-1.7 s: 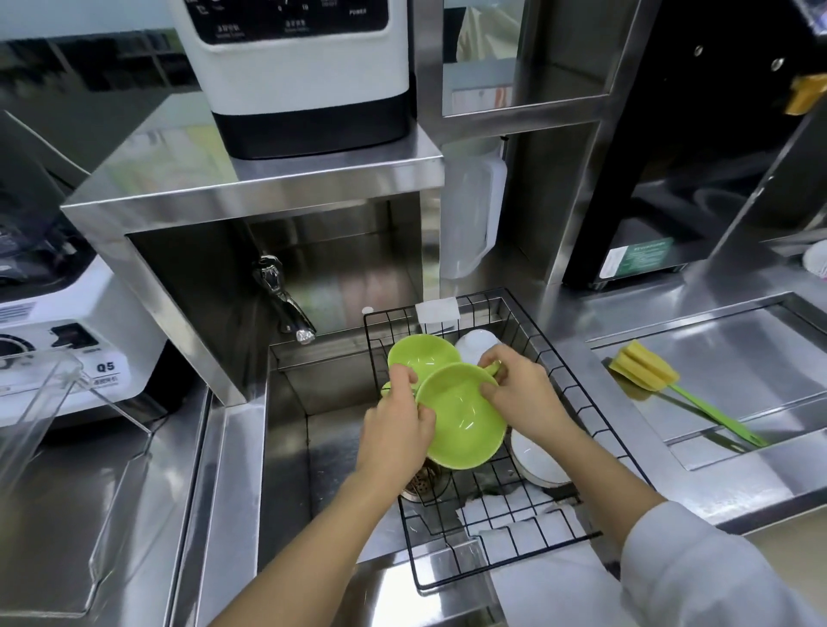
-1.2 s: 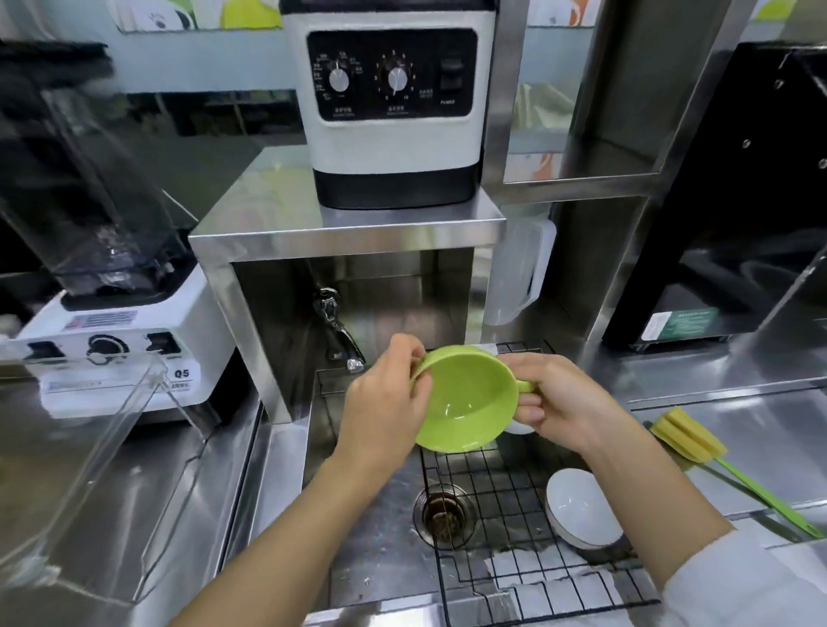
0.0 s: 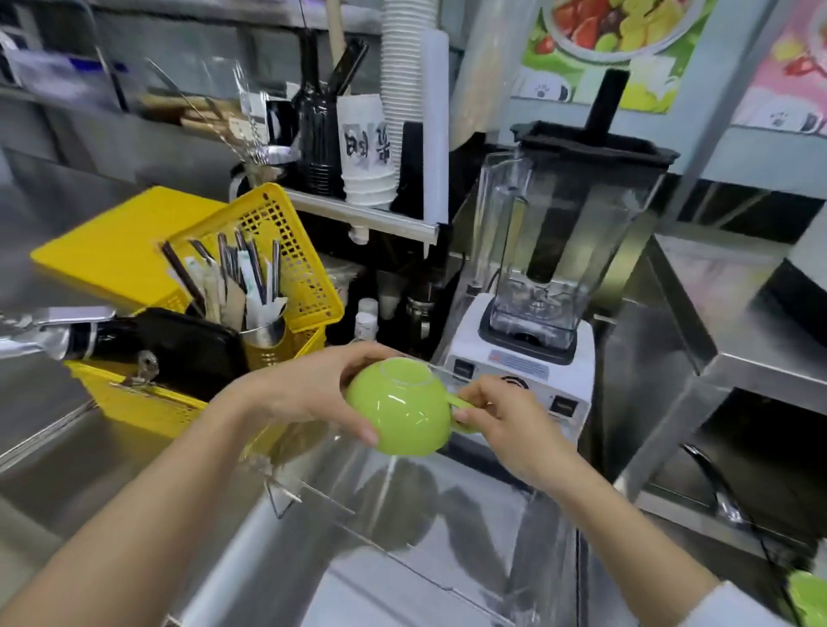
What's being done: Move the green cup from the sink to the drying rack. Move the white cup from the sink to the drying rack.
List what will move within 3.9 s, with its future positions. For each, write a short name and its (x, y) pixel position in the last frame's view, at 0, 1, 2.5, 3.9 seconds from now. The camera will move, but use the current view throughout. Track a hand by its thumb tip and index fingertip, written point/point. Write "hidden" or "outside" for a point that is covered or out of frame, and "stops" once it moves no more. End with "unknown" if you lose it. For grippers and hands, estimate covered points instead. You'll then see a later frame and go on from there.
green cup with handle: (401, 406) (382, 389) hidden (365, 380)
white cup with gold handle: hidden hidden outside (434, 436)
left hand: (382, 447)/(414, 361) (395, 413)/(377, 344) outside (472, 463)/(434, 394)
right hand: (454, 409)/(452, 409) (433, 389)/(436, 372) outside (430, 427)/(439, 410)

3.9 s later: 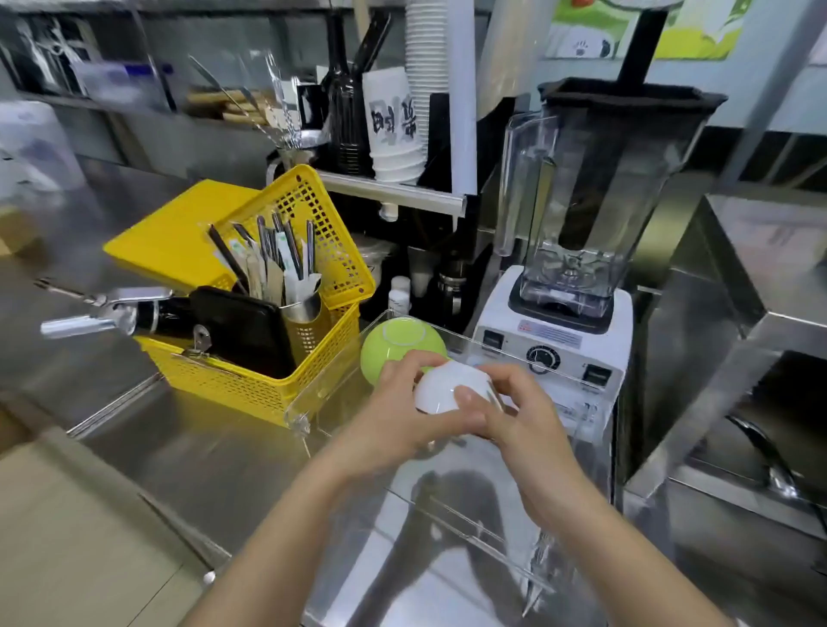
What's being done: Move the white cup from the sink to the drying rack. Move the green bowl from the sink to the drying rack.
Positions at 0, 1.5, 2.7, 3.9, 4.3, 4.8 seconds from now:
white cup with gold handle: (455, 393) hidden hidden (393, 420) stops
green bowl-shaped cup with handle: outside outside outside (611, 418) (528, 407) (528, 407)
left hand: (494, 422)/(459, 358) (822, 506)/outside outside (557, 355)/(591, 347) (539, 381)/(497, 353) (526, 377)/(497, 352)
right hand: (454, 389)/(463, 373) (809, 512)/(815, 455) outside (596, 485)/(647, 367) (514, 443)/(530, 356) (509, 419)/(526, 362)

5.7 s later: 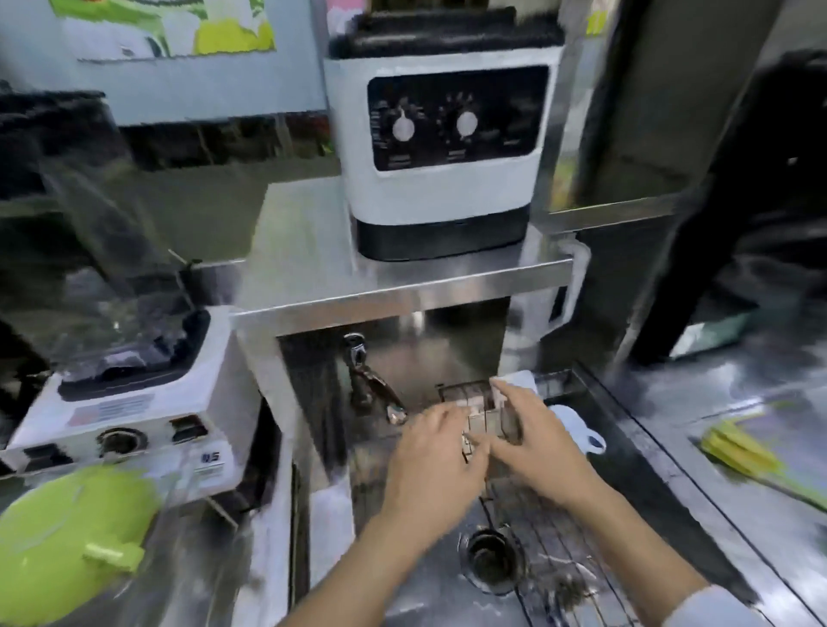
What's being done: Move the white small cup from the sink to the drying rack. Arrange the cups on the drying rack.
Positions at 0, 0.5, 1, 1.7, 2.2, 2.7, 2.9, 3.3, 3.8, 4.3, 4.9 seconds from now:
green bowl-shaped cup with handle: (67, 543) (67, 543) (67, 543) (67, 543) (67, 543) (67, 543) (67, 543) (67, 543) (67, 543) (62, 542) (42, 542)
small white cup with white handle: (570, 430) (547, 439) (550, 456) (418, 417) (101, 570) (72, 623) outside outside outside outside outside
left hand: (483, 436)/(468, 401) (562, 467)/(539, 402) (565, 476)/(559, 427) (385, 496)/(363, 384) outside outside outside outside outside (40, 577)/(70, 484) (79, 576)/(75, 473)
right hand: (470, 430)/(489, 376) (546, 452)/(566, 401) (556, 462)/(569, 421) (358, 502)/(383, 389) outside outside outside outside outside/(58, 585) (121, 548)/(133, 514) (150, 493)/(149, 489)

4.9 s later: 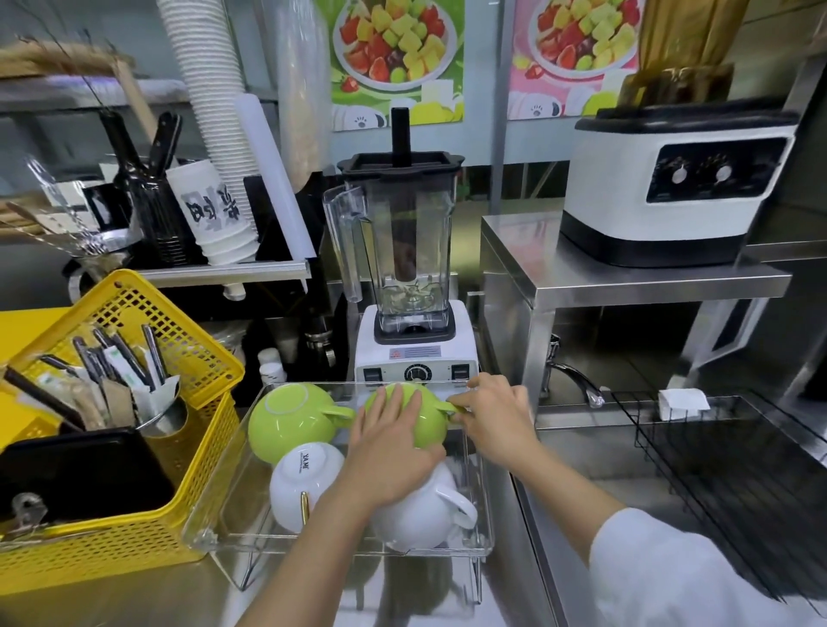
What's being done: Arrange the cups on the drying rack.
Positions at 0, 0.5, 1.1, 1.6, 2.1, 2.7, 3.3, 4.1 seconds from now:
green bowl-shaped cup with handle: (411, 416) (406, 418) (384, 429) stops
left hand: (437, 440)/(420, 381) (428, 433)/(415, 384) (414, 421)/(405, 385) (317, 382)/(291, 360) (309, 428)/(287, 396) (312, 428)/(290, 396) (303, 462)/(314, 435) (297, 499)/(284, 461)
right hand: (456, 405)/(447, 405) (447, 458)/(451, 459) (459, 487)/(455, 478) (424, 408)/(418, 403) (337, 411)/(344, 409) (348, 405)/(355, 408) (289, 541)/(351, 488) (318, 501)/(286, 470)

